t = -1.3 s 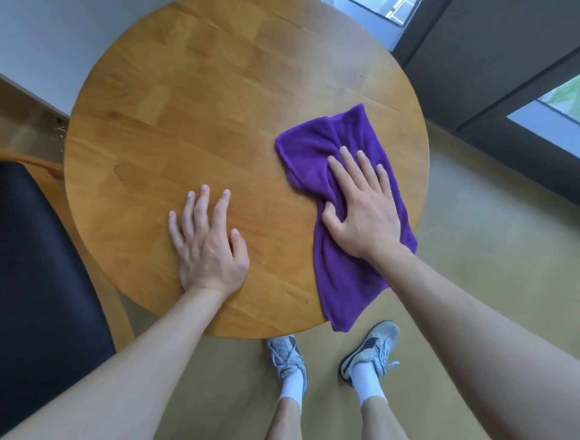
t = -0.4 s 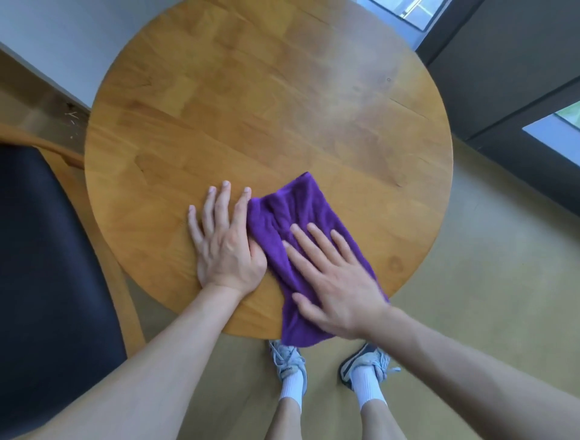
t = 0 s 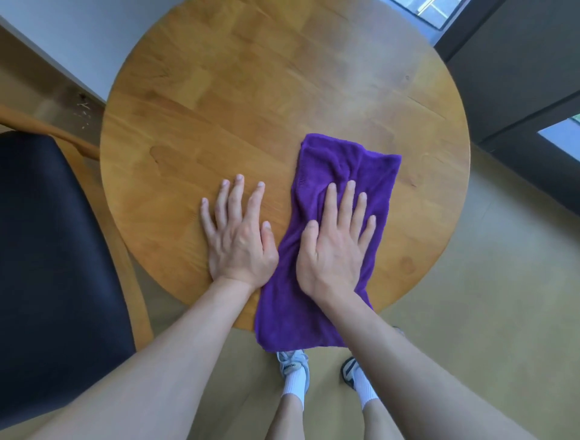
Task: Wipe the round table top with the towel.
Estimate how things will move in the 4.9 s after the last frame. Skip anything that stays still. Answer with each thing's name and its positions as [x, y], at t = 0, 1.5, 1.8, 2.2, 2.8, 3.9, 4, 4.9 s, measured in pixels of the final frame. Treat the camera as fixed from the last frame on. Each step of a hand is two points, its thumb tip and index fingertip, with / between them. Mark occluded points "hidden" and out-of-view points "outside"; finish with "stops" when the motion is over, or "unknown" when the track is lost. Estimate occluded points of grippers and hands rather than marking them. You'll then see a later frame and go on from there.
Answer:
purple towel: [326, 240] [261, 264] [245, 205] [249, 198] [225, 143] [194, 109] [197, 116] [194, 158]
left hand: [264, 226]/[256, 182] [189, 241]/[173, 194] [186, 241]/[176, 192] [189, 239]/[178, 199] [191, 231]/[147, 205] [193, 227]/[153, 211] [194, 227]/[153, 210] [196, 227]/[158, 211]
right hand: [316, 223]/[334, 185] [252, 262]/[223, 226] [238, 196]/[230, 148] [237, 185]/[197, 162] [213, 132]/[172, 121] [155, 89]/[117, 65] [149, 96]/[116, 63] [190, 153]/[141, 165]

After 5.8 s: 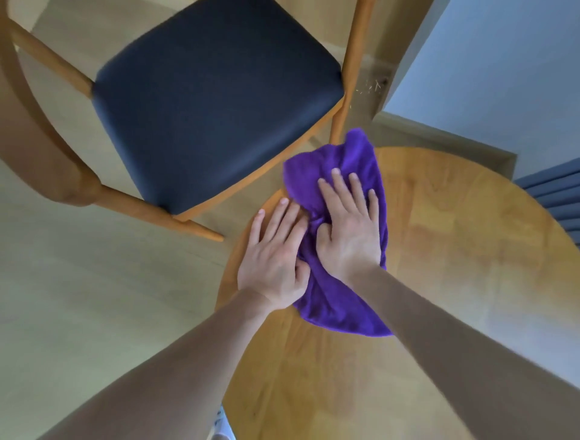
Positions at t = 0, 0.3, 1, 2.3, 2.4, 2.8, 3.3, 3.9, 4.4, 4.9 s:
purple towel: [343, 234] [360, 233] [308, 278] [299, 280] [292, 302] [296, 306] [300, 323] [298, 293] [298, 322] [298, 395]
left hand: [296, 256]/[302, 217] [297, 264]/[298, 212] [253, 329]/[225, 288] [239, 330]/[214, 312] [231, 337]/[211, 321] [221, 362]/[231, 372] [225, 369]/[232, 371] [224, 362]/[230, 367] [220, 372]/[229, 365] [225, 412]/[257, 411]
right hand: [325, 224]/[323, 182] [349, 214]/[339, 174] [291, 262]/[278, 211] [273, 269]/[257, 219] [262, 298]/[243, 245] [270, 299]/[232, 263] [279, 313]/[229, 290] [271, 280]/[233, 247] [274, 315]/[225, 294] [277, 408]/[228, 371]

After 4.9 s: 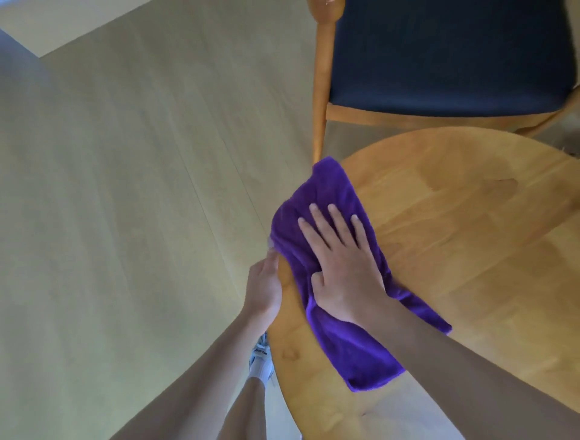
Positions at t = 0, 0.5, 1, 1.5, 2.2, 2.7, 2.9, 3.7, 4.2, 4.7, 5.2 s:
purple towel: [343, 277] [341, 268] [348, 261] [358, 259] [344, 291] [360, 270] [355, 320] [396, 217] [349, 306] [336, 365] [339, 365]
left hand: [274, 248]/[292, 270] [270, 251]/[281, 283] [269, 252]/[279, 285] [267, 253]/[282, 278] [268, 256]/[284, 275] [265, 255]/[283, 276] [272, 261]/[286, 275] [268, 255]/[280, 281] [278, 262]/[288, 273] [265, 248]/[297, 266] [269, 227]/[293, 250]
right hand: [320, 271]/[306, 219] [307, 247]/[301, 202] [315, 239]/[309, 195] [341, 243]/[325, 198] [324, 290]/[313, 237] [342, 262]/[327, 213] [340, 333]/[312, 277] [381, 191]/[388, 155] [334, 314]/[309, 268] [311, 379]/[289, 324] [305, 364]/[296, 313]

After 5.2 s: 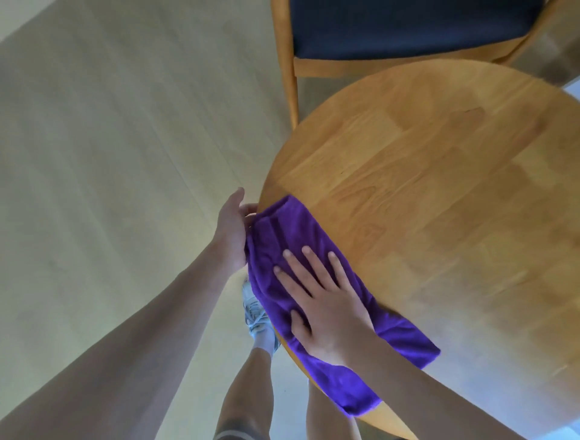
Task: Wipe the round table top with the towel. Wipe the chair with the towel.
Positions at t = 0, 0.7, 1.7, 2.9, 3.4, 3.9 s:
purple towel: [326, 307] [346, 221] [372, 177] [377, 220] [223, 167] outside
left hand: [245, 189]/[272, 209] [291, 195]/[281, 149] [328, 190]/[305, 153] [311, 200]/[311, 148] [215, 123]/[241, 128] outside
right hand: [296, 311]/[282, 267] [329, 214]/[323, 171] [361, 173]/[345, 125] [356, 207]/[363, 167] [225, 135]/[224, 117] outside

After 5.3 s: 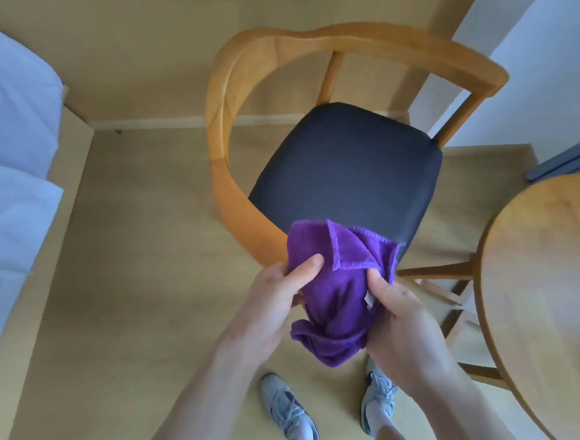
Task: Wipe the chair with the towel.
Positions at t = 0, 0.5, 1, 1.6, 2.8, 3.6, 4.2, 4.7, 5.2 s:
purple towel: [340, 289] [385, 286] [397, 298] [397, 294] [340, 280] [375, 302] [356, 277] [361, 285] [360, 315]
left hand: [323, 258]/[329, 262] [378, 260]/[364, 252] [365, 302]/[365, 265] [395, 279]/[368, 279] [314, 254]/[338, 239] [297, 238]/[294, 250] [297, 239]/[291, 248] [295, 246]/[313, 228] [360, 292]/[367, 268]
right hand: [362, 272]/[332, 280] [438, 288]/[412, 297] [463, 278]/[437, 280] [443, 278]/[399, 272] [329, 300]/[349, 259] [404, 269]/[398, 298] [345, 293]/[346, 271] [375, 307]/[361, 304] [337, 362]/[326, 363]

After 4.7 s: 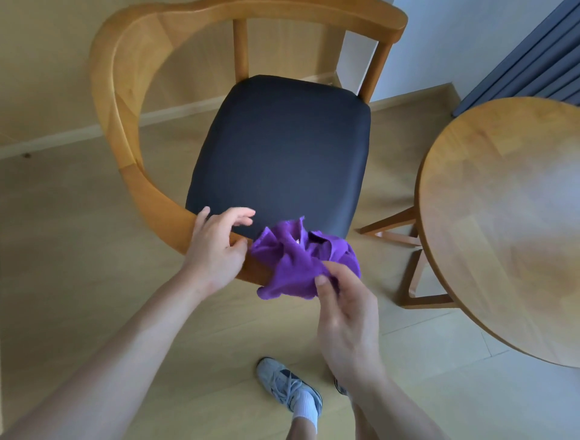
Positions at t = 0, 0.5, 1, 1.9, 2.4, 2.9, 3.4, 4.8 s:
purple towel: [304, 259] [312, 287] [303, 269] [301, 262] [297, 268] [289, 269] [305, 274] [240, 261]
left hand: [238, 237]/[252, 214] [309, 265]/[312, 239] [281, 230]/[299, 234] [265, 232]/[275, 227] [231, 214]/[229, 220] [222, 219]/[223, 230] [219, 221]/[224, 231] [165, 190]/[179, 199]
right hand: [321, 277]/[307, 278] [298, 338]/[288, 343] [324, 249]/[341, 255] [298, 266]/[307, 233] [263, 258]/[282, 249] [270, 253]/[285, 249] [298, 228]/[313, 254] [228, 212]/[245, 238]

